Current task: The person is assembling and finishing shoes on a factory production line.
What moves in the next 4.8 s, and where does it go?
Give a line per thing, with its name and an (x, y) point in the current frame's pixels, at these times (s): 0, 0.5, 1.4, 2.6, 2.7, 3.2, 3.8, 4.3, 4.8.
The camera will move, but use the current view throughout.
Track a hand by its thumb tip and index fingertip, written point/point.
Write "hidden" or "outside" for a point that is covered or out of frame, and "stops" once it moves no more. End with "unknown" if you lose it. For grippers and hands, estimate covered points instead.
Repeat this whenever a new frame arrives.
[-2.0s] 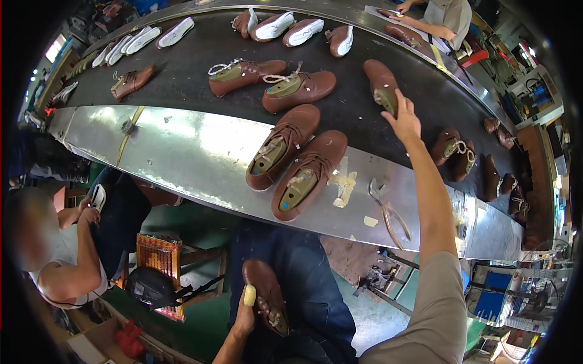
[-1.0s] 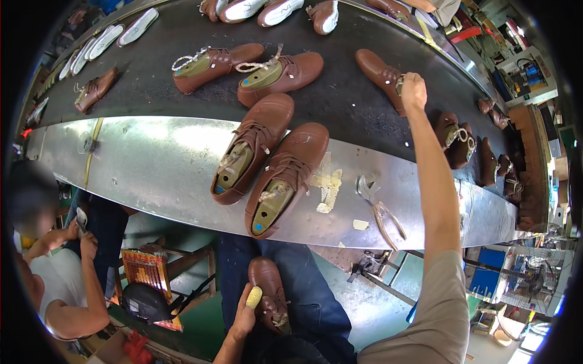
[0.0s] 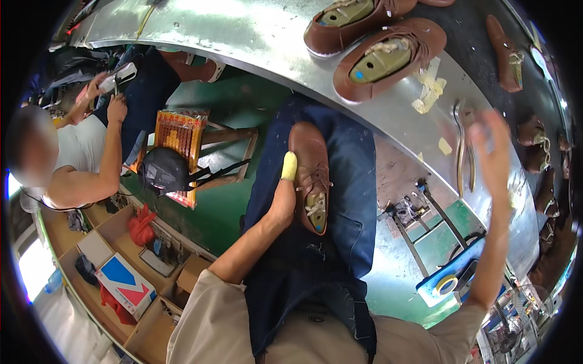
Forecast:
brown leather shoe: (310, 176) (316, 161) (318, 203) (317, 201) (316, 200) (316, 198) (327, 197) (327, 200) (325, 191)
metal lasting pliers: (465, 141) (380, 206) (386, 211) (341, 194) (339, 190) (350, 193) (282, 271) (321, 220) (325, 209)
left hand: (290, 157)/(314, 160) (284, 137)/(321, 140) (293, 158)/(309, 135) (322, 177)/(326, 154) (319, 174)/(325, 152) (311, 170)/(328, 149) (313, 149)/(336, 144) (310, 187)/(318, 163) (314, 190)/(313, 158)
right hand: (479, 123)/(490, 106) (381, 217)/(379, 208) (378, 210)/(370, 201) (335, 205)/(345, 201) (334, 202)/(345, 198) (339, 207)/(350, 207) (305, 266)/(308, 262) (337, 232)/(343, 226) (320, 220)/(330, 223)

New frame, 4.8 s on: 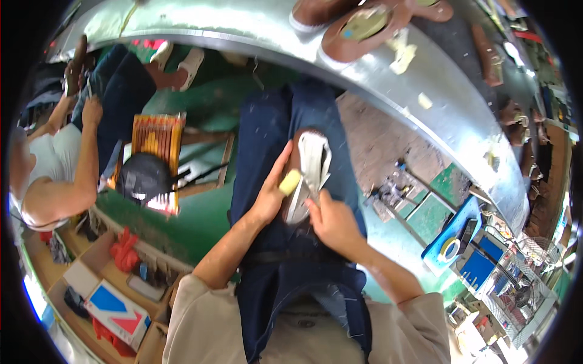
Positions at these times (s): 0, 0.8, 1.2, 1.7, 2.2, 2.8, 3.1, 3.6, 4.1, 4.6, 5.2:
brown leather shoe: (306, 176) (300, 183) (315, 219) (302, 182) (298, 177) (303, 178) (304, 180) (299, 176) (325, 166) (491, 76) (490, 75)
metal lasting pliers: (311, 189) (315, 179) (350, 172) (312, 186) (304, 187) (299, 183) (307, 180) (331, 176) (348, 193) (484, 104) (367, 161)
brown leather shoe with blue-dot last: (366, 29) (366, 29) (366, 29) (366, 29) (366, 29) (366, 29) (366, 29) (366, 29) (366, 29) (363, 37) (314, 187)
left hand: (295, 175)/(288, 146) (302, 198)/(287, 145) (290, 197)/(282, 159) (284, 162)/(292, 144) (282, 177)/(282, 152) (307, 198)/(277, 145) (308, 206)/(280, 148) (289, 163)/(286, 141) (302, 152)/(299, 128) (326, 67)/(303, 37) (298, 172)/(299, 164)
right hand: (307, 203)/(318, 206) (318, 190)/(329, 186) (354, 181)/(336, 184) (317, 201)/(317, 195) (304, 199)/(318, 197) (305, 192)/(316, 187) (311, 186)/(320, 196) (320, 185)/(315, 189) (355, 197)/(329, 195) (478, 81)/(476, 91) (353, 168)/(355, 159)

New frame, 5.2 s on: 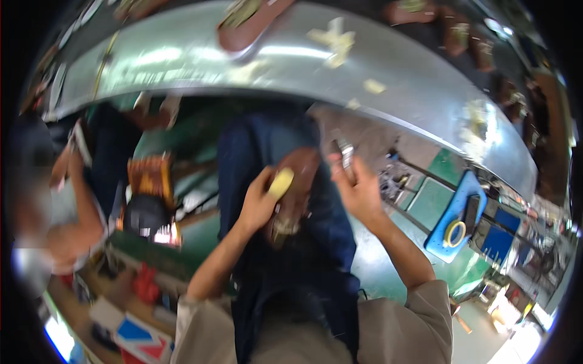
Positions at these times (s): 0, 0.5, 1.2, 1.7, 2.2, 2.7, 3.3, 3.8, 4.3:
metal lasting pliers: (346, 159) (336, 176) (311, 141) (296, 181) (310, 184) (307, 180) (292, 173) (301, 161) (287, 207)
brown leather shoe with blue-dot last: (292, 196) (279, 178) (275, 186) (277, 184) (288, 187) (284, 187) (276, 191) stops
left hand: (282, 182)/(284, 174) (259, 160)/(274, 152) (267, 167)/(268, 138) (269, 172)/(270, 146) (273, 160)/(263, 146) (285, 179)/(283, 148) (272, 156)/(285, 136) (272, 170)/(273, 141) (264, 174)/(272, 156)
right hand: (333, 169)/(334, 159) (325, 187)/(323, 179) (290, 164)/(305, 150) (300, 188)/(289, 187) (308, 198)/(318, 204) (300, 195)/(309, 197) (291, 199)/(302, 193) (299, 174)/(310, 172) (305, 213)/(307, 208)

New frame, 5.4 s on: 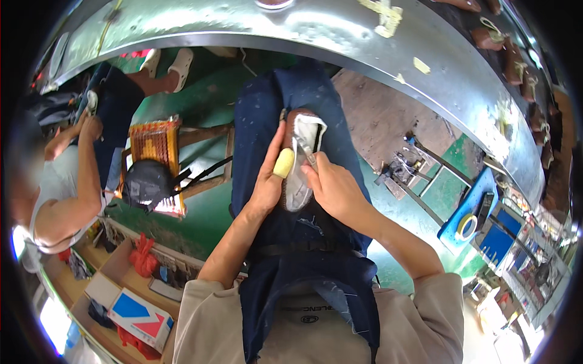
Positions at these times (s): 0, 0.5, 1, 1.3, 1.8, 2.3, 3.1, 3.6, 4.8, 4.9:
metal lasting pliers: (308, 155) (305, 155) (337, 126) (328, 149) (335, 177) (315, 185) (324, 175) (312, 169) (313, 158) (318, 155)
brown leather shoe with blue-dot last: (302, 160) (305, 164) (280, 187) (278, 180) (310, 159) (309, 162) (319, 168) (301, 162) (305, 161) (308, 157)
left hand: (288, 157)/(284, 126) (292, 180)/(284, 129) (275, 194)/(291, 155) (235, 190)/(226, 167) (288, 119)/(299, 108) (284, 156)/(289, 136) (301, 161)/(300, 135) (301, 170)/(281, 130) (288, 140)/(292, 124) (293, 136)/(294, 119)
right hand: (307, 169)/(318, 167) (311, 167)/(323, 162) (323, 160)/(336, 136) (314, 179)/(327, 157) (339, 187)/(330, 185) (331, 198)/(330, 187) (335, 189)/(345, 182) (311, 179)/(317, 180) (315, 165)/(326, 174) (316, 165)/(323, 174)

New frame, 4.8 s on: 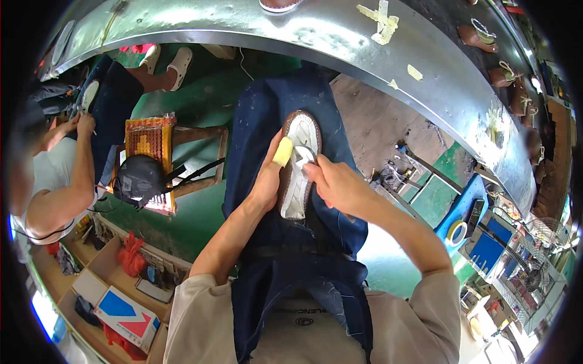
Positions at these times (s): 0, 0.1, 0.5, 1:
metal lasting pliers: (307, 161) (312, 159) (397, 85) (426, 70)
brown leather shoe with blue-dot last: (299, 165) (302, 161) (291, 164) (326, 88)
left hand: (283, 144)/(287, 129) (288, 140)/(290, 124) (291, 149)/(283, 129) (288, 77)/(299, 58)
right hand: (309, 169)/(319, 179) (309, 169)/(316, 179) (381, 103)/(391, 102) (382, 110)/(320, 122)

